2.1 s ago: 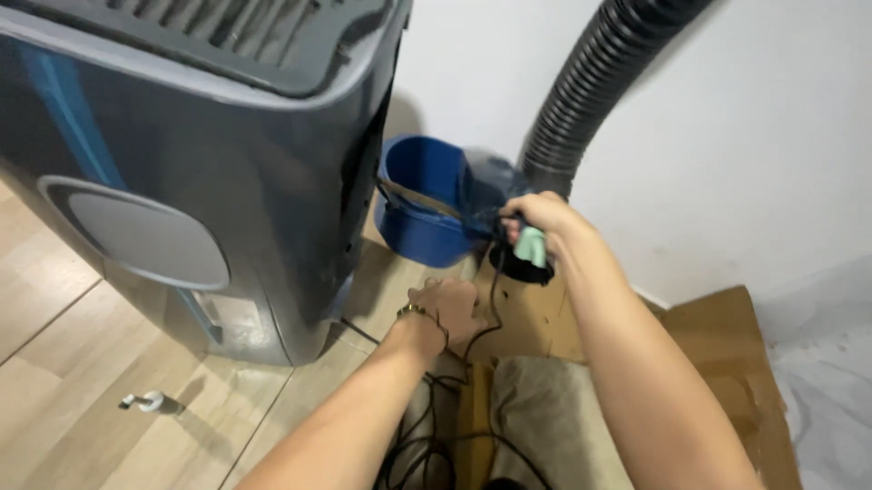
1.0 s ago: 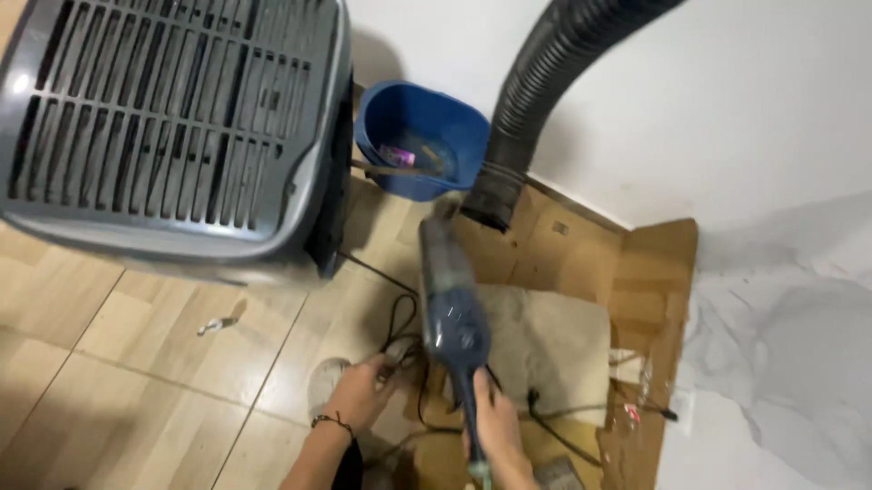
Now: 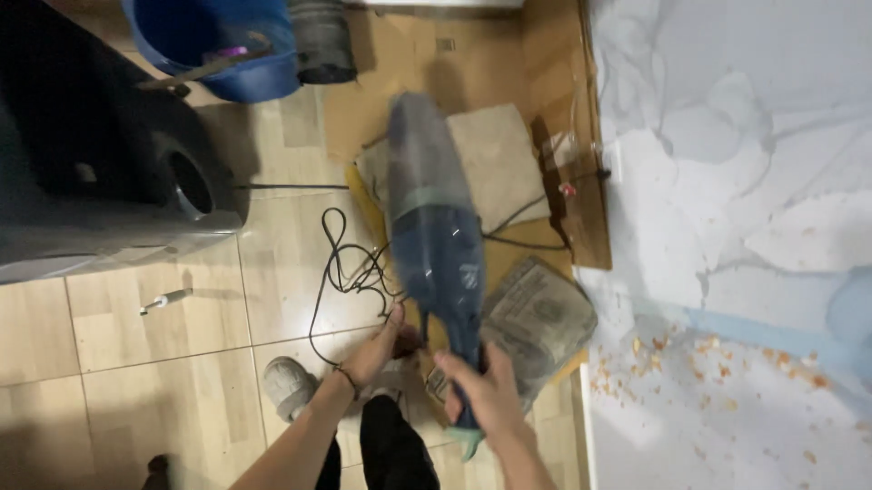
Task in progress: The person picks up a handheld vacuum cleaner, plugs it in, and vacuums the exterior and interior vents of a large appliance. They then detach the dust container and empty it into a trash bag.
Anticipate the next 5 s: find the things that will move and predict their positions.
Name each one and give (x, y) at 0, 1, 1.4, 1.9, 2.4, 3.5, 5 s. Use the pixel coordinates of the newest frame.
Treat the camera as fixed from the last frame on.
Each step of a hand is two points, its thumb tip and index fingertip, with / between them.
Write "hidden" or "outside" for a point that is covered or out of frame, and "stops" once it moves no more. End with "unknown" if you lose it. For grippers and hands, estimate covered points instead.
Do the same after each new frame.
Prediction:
dark blue handheld vacuum body: (444, 272) (480, 264) (472, 208) (461, 223) (439, 241) (333, 349) hidden
clear gray dust container: (424, 157) (472, 197) (483, 141) (486, 163) (468, 173) (348, 218) hidden
mint green vacuum filter: (428, 201) (467, 173) (478, 166) (475, 188) (455, 203) (339, 281) hidden
black power cord with plug: (357, 272) (405, 283) (429, 256) (436, 260) (445, 275) (413, 280) hidden
left hand: (393, 310)/(412, 333) (447, 256)/(424, 249) (485, 220)/(459, 213) (467, 245)/(444, 210) (446, 260)/(422, 223) (342, 389)/(308, 319) unknown
right hand: (441, 361)/(449, 358) (470, 325)/(479, 328) (461, 268)/(465, 273) (587, 183)/(588, 189) (593, 168)/(587, 174) (412, 298)/(396, 302) unknown

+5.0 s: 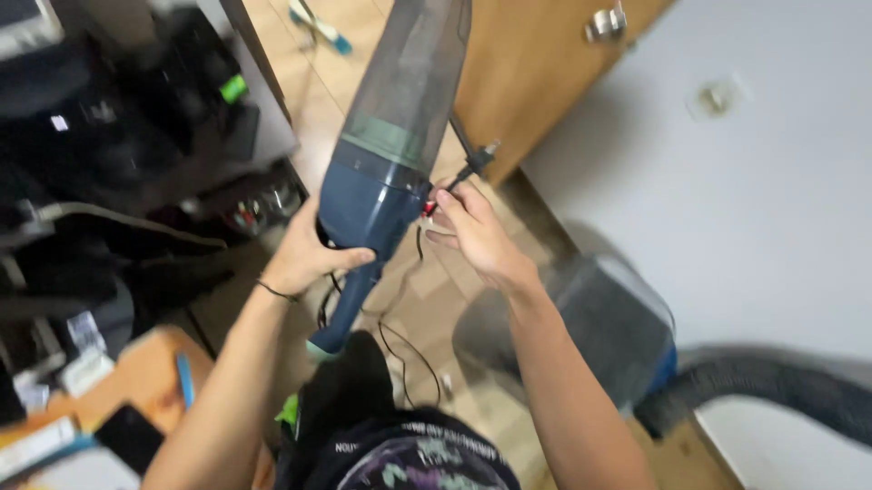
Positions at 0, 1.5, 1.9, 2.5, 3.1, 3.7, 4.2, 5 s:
dark blue handheld vacuum body: (365, 218) outside outside outside outside outside outside outside
clear gray dust container: (411, 75) outside outside outside outside outside outside outside
mint green vacuum filter: (387, 140) outside outside outside outside outside outside outside
black power cord with plug: (455, 180) outside outside outside outside outside outside outside
left hand: (373, 263)/(351, 190) outside outside outside outside outside outside outside
right hand: (443, 190)/(436, 188) outside outside outside outside outside outside outside

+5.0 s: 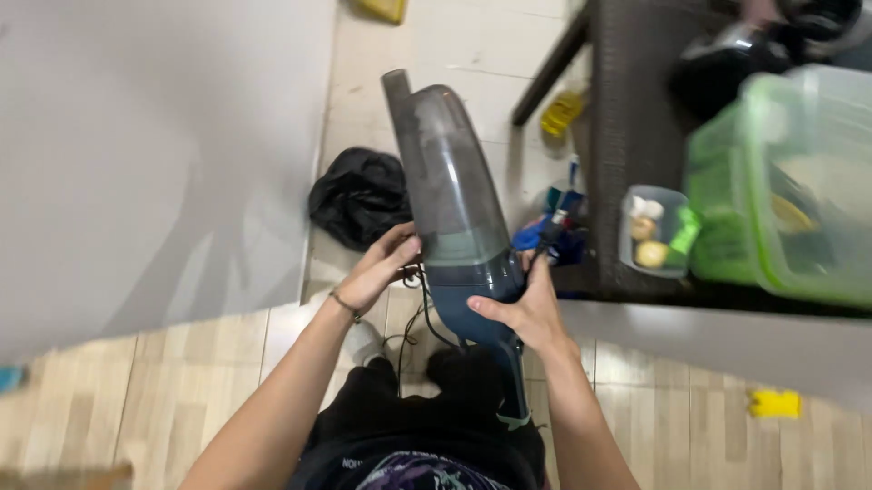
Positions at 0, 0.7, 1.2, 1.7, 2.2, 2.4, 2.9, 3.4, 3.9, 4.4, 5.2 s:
dark blue handheld vacuum body: (480, 306) (441, 310) (430, 301) (423, 327) (424, 316) (429, 302) (441, 287) (428, 291) stops
clear gray dust container: (444, 170) (372, 251) (379, 246) (372, 289) (355, 301) (352, 303) (376, 300) (366, 292) (377, 286) (386, 297) (438, 212)
mint green vacuum filter: (465, 246) (410, 283) (408, 277) (399, 305) (379, 301) (375, 304) (395, 320) (386, 310) (399, 300) (406, 300) (451, 219)
black power cord with plug: (545, 240) (443, 247) (413, 317) (425, 373) (412, 368) (412, 359) (420, 340) (415, 335) stops
left hand: (420, 239)/(425, 227) (387, 281)/(392, 277) (388, 276)/(397, 270) (404, 300)/(371, 298) (366, 301)/(353, 300) (363, 304)/(350, 304) (400, 308)/(377, 301) (386, 298)/(370, 291) (400, 290)/(378, 287) (395, 299)/(390, 289) (361, 219)/(345, 233)
right hand: (459, 306)/(512, 266) (436, 266)/(433, 264) (434, 274)/(426, 278) (427, 303)/(420, 313) (434, 297)/(425, 310) (431, 294)/(436, 297) (432, 300)/(448, 289) (424, 302)/(433, 300) (423, 288)/(422, 285) (418, 294)/(410, 305) (450, 220)/(454, 214)

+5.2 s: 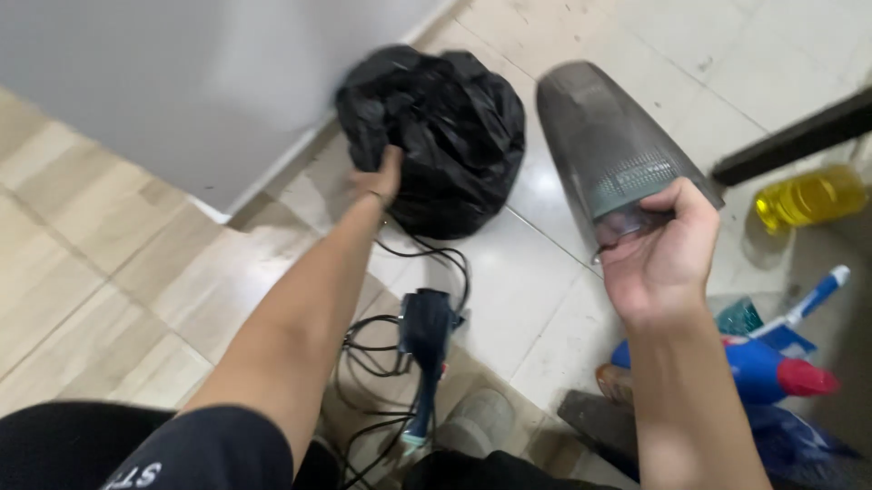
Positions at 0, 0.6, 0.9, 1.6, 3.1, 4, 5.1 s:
clear gray dust container: (616, 152) (640, 151) (601, 162) (350, 174) (264, 277) (241, 283) (245, 293)
mint green vacuum filter: (640, 191) (655, 185) (617, 193) (388, 189) (321, 291) (332, 308) (352, 302)
black trash bag: (433, 139) (394, 158) (334, 248) (328, 270) (271, 293) stops
left hand: (403, 164)/(366, 178) (296, 187)/(295, 181) (235, 248)/(218, 245) (306, 371)/(308, 348) (246, 324)/(276, 235) (236, 332)/(283, 259) (255, 302)/(263, 270)
right hand: (645, 185)/(653, 186) (645, 186)/(659, 189) (616, 193)/(626, 194) (393, 184)/(404, 186) (314, 277)/(319, 285) (331, 294)/(335, 305) (361, 284)/(361, 302)

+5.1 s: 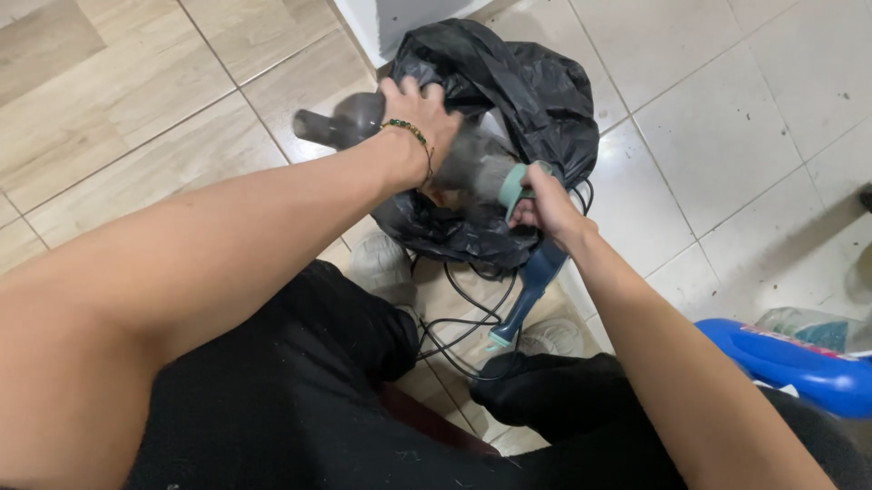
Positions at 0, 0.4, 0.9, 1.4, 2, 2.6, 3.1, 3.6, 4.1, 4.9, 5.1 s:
clear gray dust container: (416, 140) (406, 127) (410, 131) (394, 119) (382, 113) (384, 109) (385, 118) (390, 118) (392, 128) (391, 122) (391, 120)
mint green vacuum filter: (510, 188) (507, 185) (503, 180) (505, 181) (496, 177) (492, 174) (494, 164) (496, 165) (497, 165) (502, 150) (495, 170)
left hand: (425, 153)/(438, 123) (417, 171)/(448, 121) (417, 160)/(447, 121) (408, 152)/(445, 114) (382, 159)/(426, 112) (377, 156)/(427, 108) (382, 151)/(426, 116) (391, 148)/(432, 112) (400, 156)/(439, 120) (407, 128)/(436, 114) (413, 128)/(438, 112)
right hand: (528, 173)/(517, 191) (525, 163)/(509, 181) (530, 154)/(504, 169) (536, 148)/(509, 165) (487, 219)/(484, 178) (494, 227)/(480, 184) (487, 183)/(487, 171) (519, 142)/(505, 153) (524, 130)/(496, 150) (497, 167)/(491, 161) (489, 182)/(490, 179)

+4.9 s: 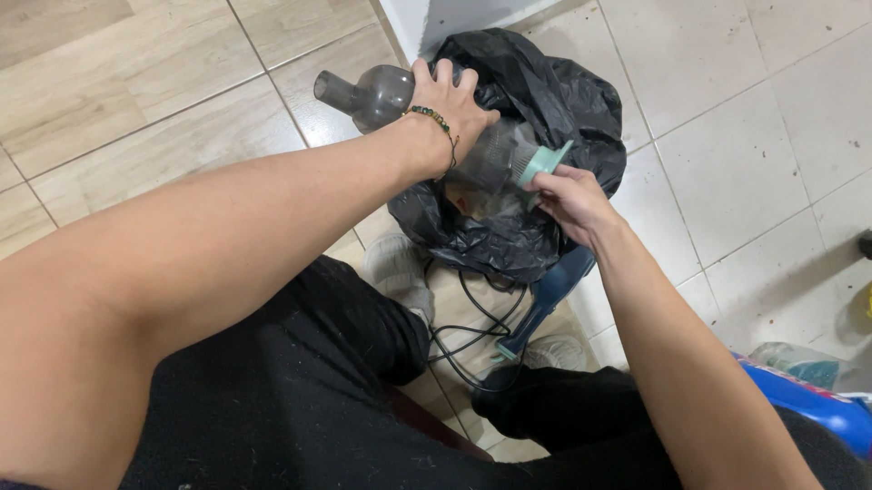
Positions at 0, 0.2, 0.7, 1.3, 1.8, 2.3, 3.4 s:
clear gray dust container: (433, 125) (433, 123) (435, 125) (423, 113) (438, 114) (416, 87) (483, 108)
mint green vacuum filter: (541, 166) (530, 185) (521, 178) (538, 167) (530, 173) (541, 167) (544, 128)
left hand: (449, 133)/(479, 122) (456, 134)/(480, 120) (459, 131)/(487, 116) (448, 135)/(465, 120) (431, 146)/(488, 99) (399, 131)/(448, 63) (431, 155)/(509, 67)
right hand: (534, 182)/(527, 175) (524, 196)/(522, 193) (542, 161)/(531, 177) (534, 173)/(539, 183) (535, 173)/(531, 182) (539, 176)/(544, 172) (556, 135)/(543, 116)

